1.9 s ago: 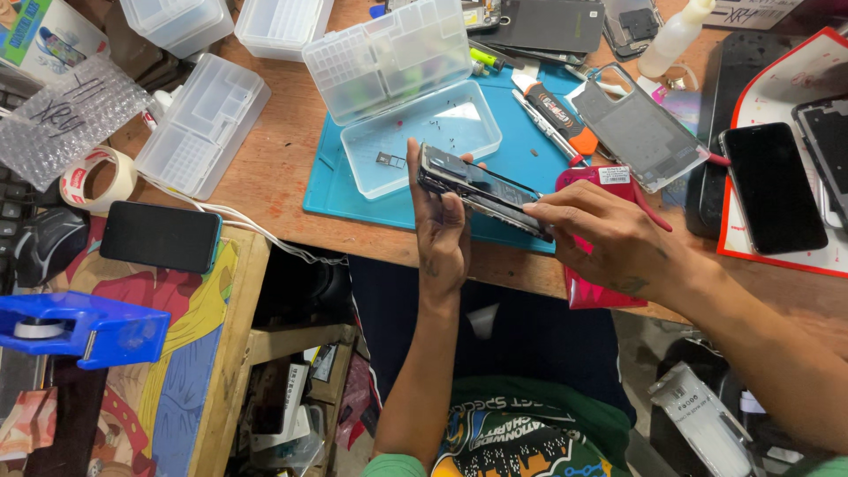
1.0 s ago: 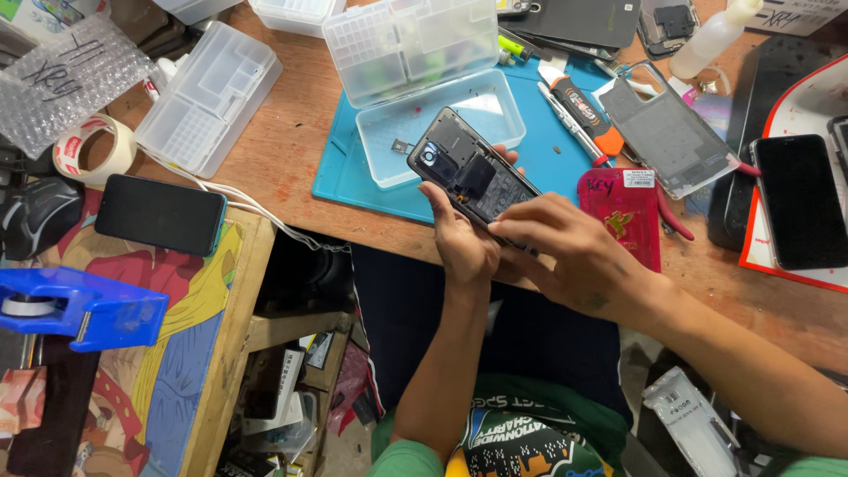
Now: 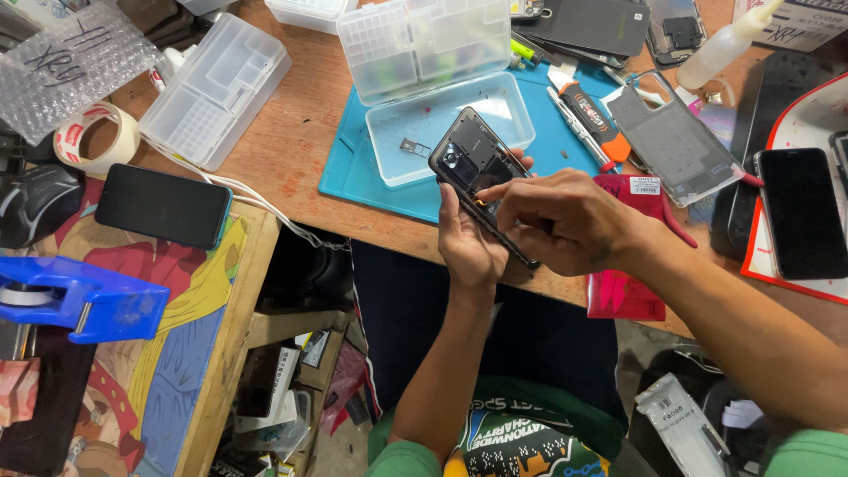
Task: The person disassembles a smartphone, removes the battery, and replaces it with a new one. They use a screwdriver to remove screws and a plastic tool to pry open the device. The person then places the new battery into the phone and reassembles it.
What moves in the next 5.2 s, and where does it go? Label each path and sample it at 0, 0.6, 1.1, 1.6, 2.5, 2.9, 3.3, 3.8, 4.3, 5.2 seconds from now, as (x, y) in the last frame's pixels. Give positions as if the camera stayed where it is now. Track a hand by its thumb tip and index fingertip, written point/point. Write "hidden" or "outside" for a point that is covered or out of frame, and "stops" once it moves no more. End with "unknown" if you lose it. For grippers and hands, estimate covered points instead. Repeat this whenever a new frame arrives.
opened smartphone body: (486, 193) (484, 190) (485, 191) (484, 192) (487, 189) (488, 212) (498, 201) (505, 202) (510, 199) (530, 233)
black phone midframe: (489, 184) (487, 181) (487, 182) (486, 183) (489, 182) (505, 179) (539, 129) (588, 101) stops
old black battery with grey print: hidden hidden hidden hidden hidden (497, 218) (509, 209) (512, 216) (514, 216) (528, 250)
left hand: (436, 185)/(491, 148) (438, 183)/(492, 147) (438, 183)/(491, 153) (434, 183)/(495, 153) (429, 181)/(496, 145) (427, 187)/(491, 147) (428, 188)/(474, 136) (457, 178)/(485, 132) (450, 161)/(520, 145) (471, 180)/(537, 172)
right hand: (519, 228)/(516, 228) (518, 229)/(523, 233) (511, 214)/(508, 215) (519, 223)/(521, 230) (500, 275)/(520, 242) (527, 241)/(543, 233) (608, 153)/(623, 163) (641, 117)/(646, 124) (629, 126)/(645, 138) (536, 214)/(530, 201)

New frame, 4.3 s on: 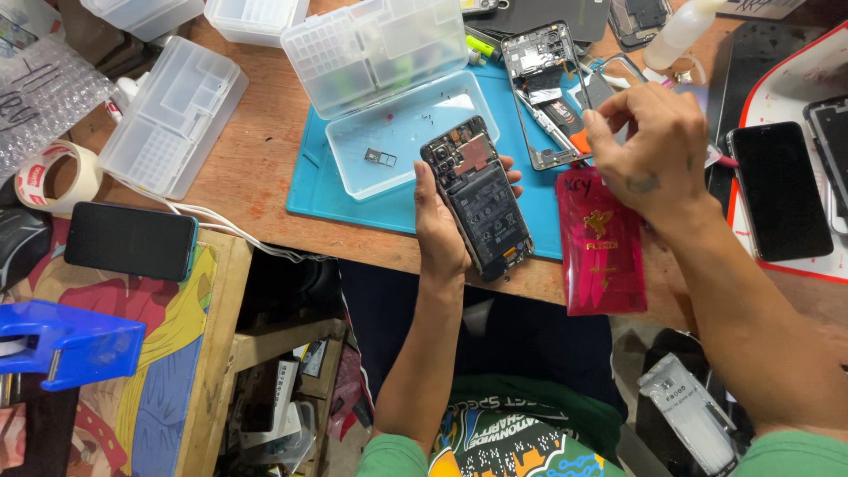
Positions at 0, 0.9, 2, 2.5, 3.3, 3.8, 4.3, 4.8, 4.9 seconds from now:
opened smartphone body: (477, 199) (499, 231) (502, 234) (480, 241) (458, 240) (466, 233) (497, 229) stops
old black battery with grey print: (486, 215) (502, 247) (508, 250) (508, 248) (270, 140) (260, 159) stops
left hand: (413, 166)/(483, 144) (435, 184)/(502, 170) (457, 187)/(511, 185) (471, 191)/(498, 187) (457, 226)/(470, 188) (472, 212)/(471, 194) (507, 212)/(478, 166) (483, 245)/(464, 197) (480, 249)/(462, 204)
right hand: (590, 116)/(606, 126) (502, 213)/(492, 201) (513, 222)/(516, 202) (522, 237)/(520, 209) (246, 126)/(232, 96) (268, 105)/(252, 78) (576, 244)/(625, 182) (566, 271)/(626, 185) (569, 272)/(623, 189)

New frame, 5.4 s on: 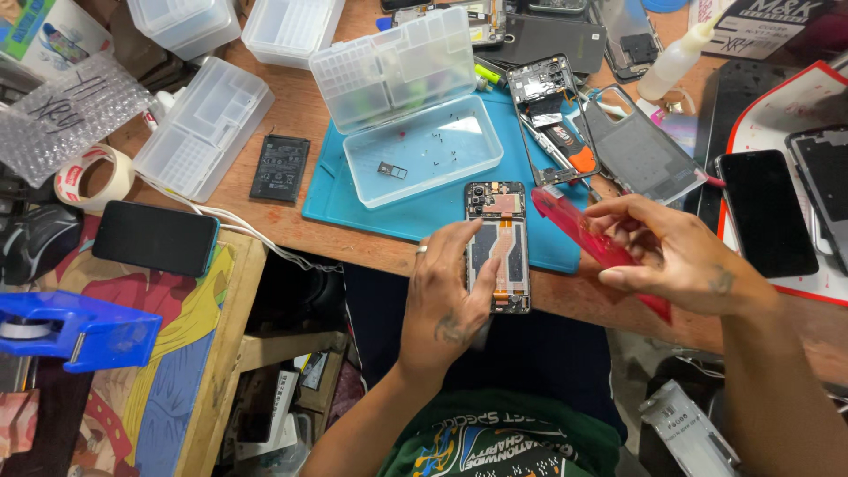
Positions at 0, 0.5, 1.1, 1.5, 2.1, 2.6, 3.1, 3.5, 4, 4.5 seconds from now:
red plastic battery pouch: (599, 249) (586, 214) (581, 217) (582, 213) (590, 224) (560, 200) (565, 199) (568, 192) (575, 187) (661, 117)
new black battery with gold print: hidden (578, 214) (578, 221) (596, 226) (570, 213) (551, 203) (539, 204) (526, 203) (506, 193) (485, 184)
clear plastic sleeve: hidden hidden hidden hidden hidden hidden hidden hidden (460, 182) (488, 181)
left hand: (494, 260)/(476, 221) (533, 216)/(498, 153) (476, 190)/(482, 174) (486, 195)/(498, 207) (504, 184)/(513, 230) (482, 197)/(503, 182) (497, 201)/(521, 184) (475, 192)/(487, 171) (440, 189)/(447, 167) (434, 193)/(433, 169)
right hand: (601, 281)/(589, 217) (648, 203)/(542, 200) (653, 215)/(543, 203) (664, 216)/(554, 222) (671, 215)/(567, 230) (600, 257)/(580, 173) (621, 247)/(589, 142) (624, 253)/(585, 131) (623, 248)/(593, 138) (663, 180)/(699, 99)

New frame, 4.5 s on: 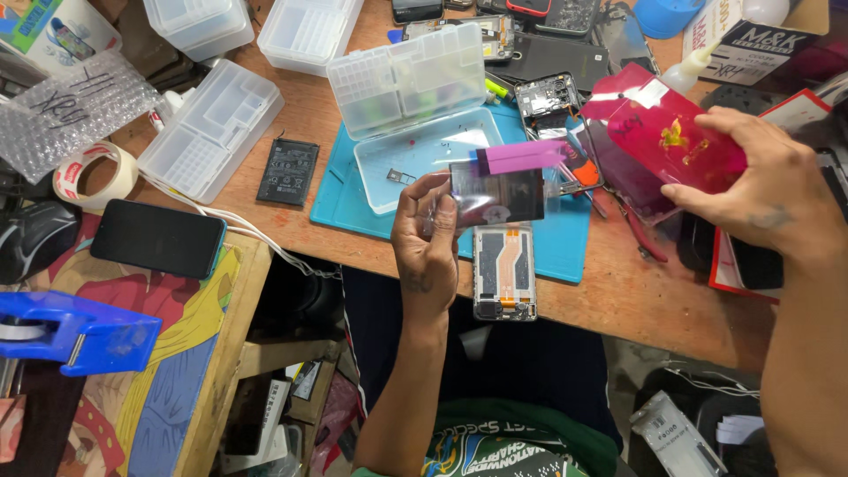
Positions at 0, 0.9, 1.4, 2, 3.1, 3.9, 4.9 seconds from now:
red plastic battery pouch: (666, 135) (648, 141) stops
new black battery with gold print: (498, 192) (533, 175) (513, 188) (524, 187) (547, 203) (495, 187) (561, 229)
purple adhesive strips: (525, 158) (565, 263) (567, 268) (654, 145) stops
clear plastic sleeve: (501, 189) (533, 175) (515, 187) (523, 187) (554, 201) (609, 161) (656, 137)
left hand: (449, 199)/(447, 176) (492, 185)/(488, 158) (470, 198)/(467, 169) (477, 200)/(472, 171) (519, 220)/(508, 220) (472, 211)/(470, 216) (571, 256)/(541, 204)
right hand: (667, 195)/(702, 119) (567, 298)/(562, 276) (570, 291)/(578, 249) (634, 167)/(644, 139) (601, 214)/(587, 216) (682, 163)/(660, 177) (579, 213)/(569, 198)

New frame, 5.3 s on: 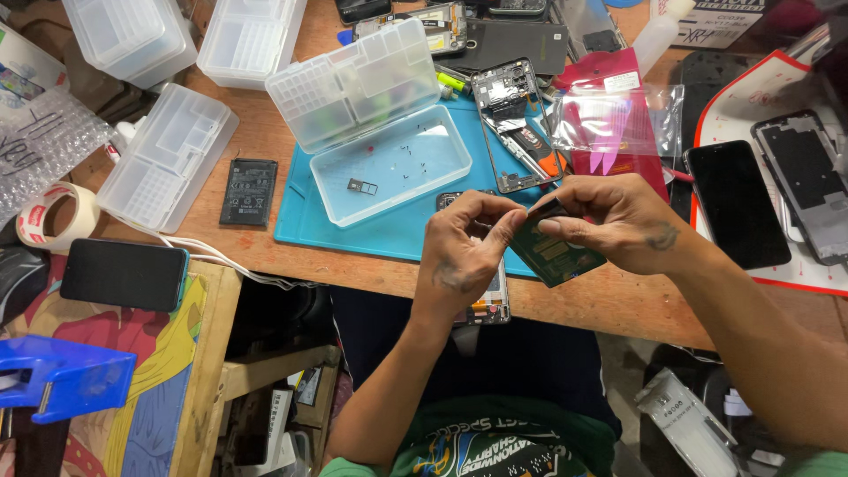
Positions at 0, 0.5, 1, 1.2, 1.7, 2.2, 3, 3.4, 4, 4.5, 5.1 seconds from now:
new black battery with gold print: (556, 242) (563, 245) (578, 249) (578, 252) (561, 235) (556, 234) (551, 234) stops
left hand: (522, 215)/(520, 213) (519, 202)/(522, 209) (528, 235)/(541, 219) (528, 207)/(543, 196) (540, 227)/(540, 207) (539, 221)/(551, 190) (540, 231)/(550, 210) (541, 229)/(545, 209) (514, 192)/(523, 192) (532, 212)/(527, 217) (538, 222)/(537, 212)
right hand: (551, 230)/(534, 218) (556, 228)/(540, 215) (583, 226)/(565, 218) (586, 226)/(565, 218) (566, 233)/(558, 214) (563, 230)/(560, 207) (579, 212)/(561, 198) (564, 214)/(550, 205) (562, 217)/(547, 207) (560, 224)/(548, 202) (552, 219)/(543, 199)

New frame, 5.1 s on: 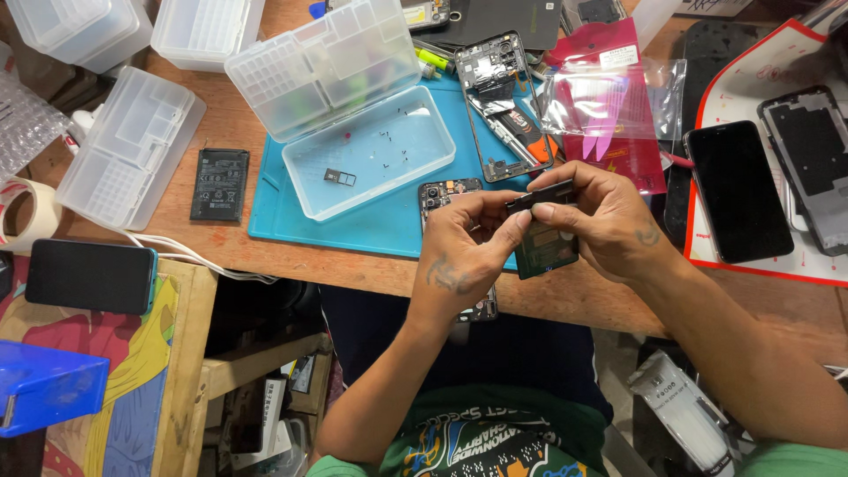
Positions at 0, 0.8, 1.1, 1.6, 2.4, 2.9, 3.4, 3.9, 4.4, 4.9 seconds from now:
left hand: (528, 215)/(528, 202) (519, 210)/(530, 210) (518, 210)/(528, 211) (519, 210)/(527, 211) (506, 200)/(499, 182) (526, 207)/(521, 191) (527, 213)/(517, 201) (520, 233)/(510, 197) (505, 215)/(491, 197) (527, 211)/(528, 196)
right hand: (544, 209)/(535, 186) (544, 214)/(539, 198) (543, 216)/(539, 198) (543, 215)/(540, 197) (534, 213)/(535, 184) (535, 213)/(547, 178) (533, 224)/(548, 179) (537, 228)/(546, 188) (548, 232)/(537, 196) (556, 224)/(549, 191)

